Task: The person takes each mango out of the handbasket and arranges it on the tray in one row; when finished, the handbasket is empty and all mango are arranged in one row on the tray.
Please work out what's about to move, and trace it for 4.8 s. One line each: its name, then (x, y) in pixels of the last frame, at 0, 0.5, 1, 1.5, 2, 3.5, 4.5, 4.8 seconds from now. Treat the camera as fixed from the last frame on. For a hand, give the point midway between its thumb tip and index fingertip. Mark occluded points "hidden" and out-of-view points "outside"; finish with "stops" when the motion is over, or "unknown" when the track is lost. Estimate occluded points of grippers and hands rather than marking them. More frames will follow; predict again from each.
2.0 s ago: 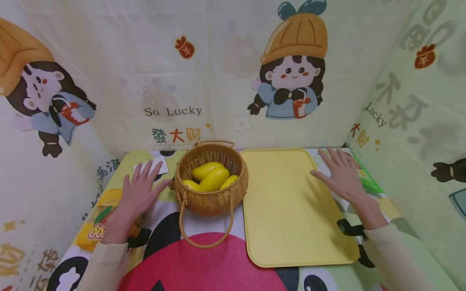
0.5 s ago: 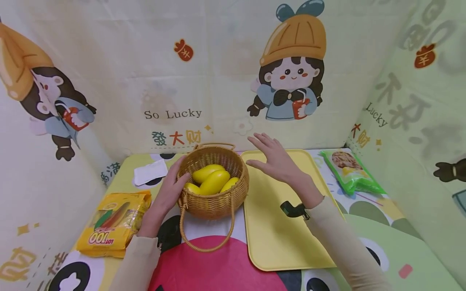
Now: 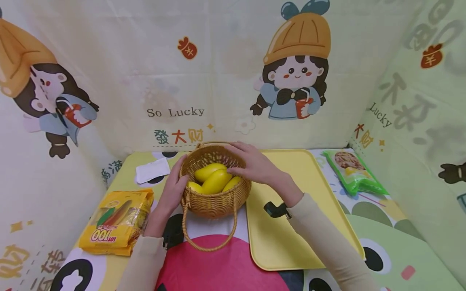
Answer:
yellow mango: (216, 181) (216, 181) (211, 183) (212, 183) (213, 181) (229, 143) (255, 147) (256, 154)
right hand: (225, 160) (213, 169) (211, 176) (214, 179) (212, 178) (232, 144) (258, 147) (259, 154)

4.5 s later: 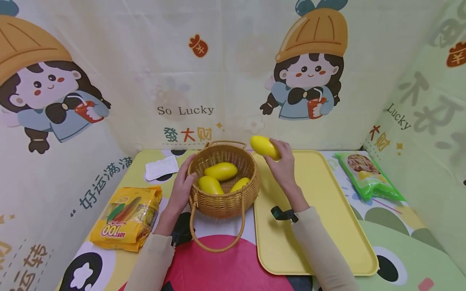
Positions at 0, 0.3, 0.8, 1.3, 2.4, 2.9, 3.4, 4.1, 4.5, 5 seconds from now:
yellow mango: (264, 147) (266, 154) (266, 160) (263, 161) (264, 161) (263, 162) (260, 158) stops
right hand: (267, 148) (268, 154) (270, 160) (265, 162) (262, 162) (264, 155) (261, 150) (245, 153) (228, 159) (222, 175)

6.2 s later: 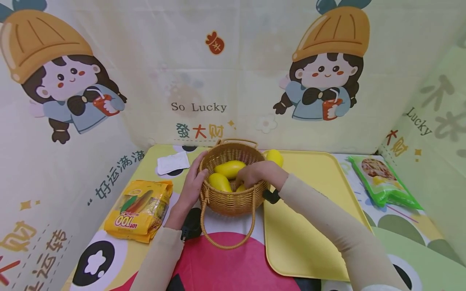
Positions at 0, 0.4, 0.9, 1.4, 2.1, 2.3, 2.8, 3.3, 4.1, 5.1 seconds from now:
yellow mango: (239, 186) (237, 183) (236, 174) (238, 167) (254, 153) (259, 150) (285, 144) (298, 153) (295, 162) (299, 163)
right hand: (239, 192) (236, 187) (232, 174) (233, 167) (249, 153) (255, 149) (283, 140) (297, 148) (298, 158) (293, 149)

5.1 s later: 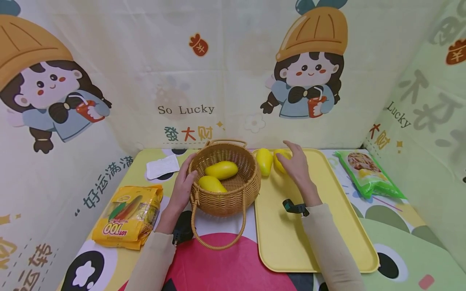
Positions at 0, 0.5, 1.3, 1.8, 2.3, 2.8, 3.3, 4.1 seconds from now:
right hand: (281, 148) (264, 147) (230, 159) (222, 164) (220, 167) (221, 174) stops

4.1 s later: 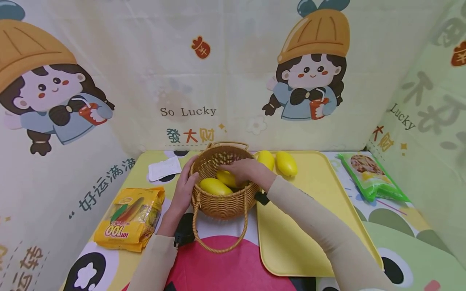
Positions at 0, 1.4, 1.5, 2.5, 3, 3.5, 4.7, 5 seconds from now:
yellow mango: (228, 178) (220, 161) (220, 160) (252, 146) (269, 146) (283, 149) (306, 154) (307, 157)
right hand: (226, 178) (221, 162) (221, 161) (253, 149) (270, 148) (283, 150) (309, 154) (310, 157)

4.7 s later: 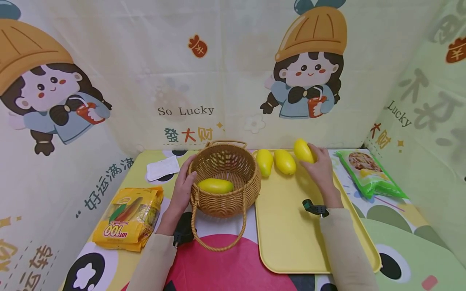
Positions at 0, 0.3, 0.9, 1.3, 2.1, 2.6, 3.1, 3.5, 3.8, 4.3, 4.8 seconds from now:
right hand: (307, 152) (308, 155) (305, 158) (305, 158) (303, 155) (295, 149) (272, 149) (253, 157) (237, 164) (216, 170) (214, 177)

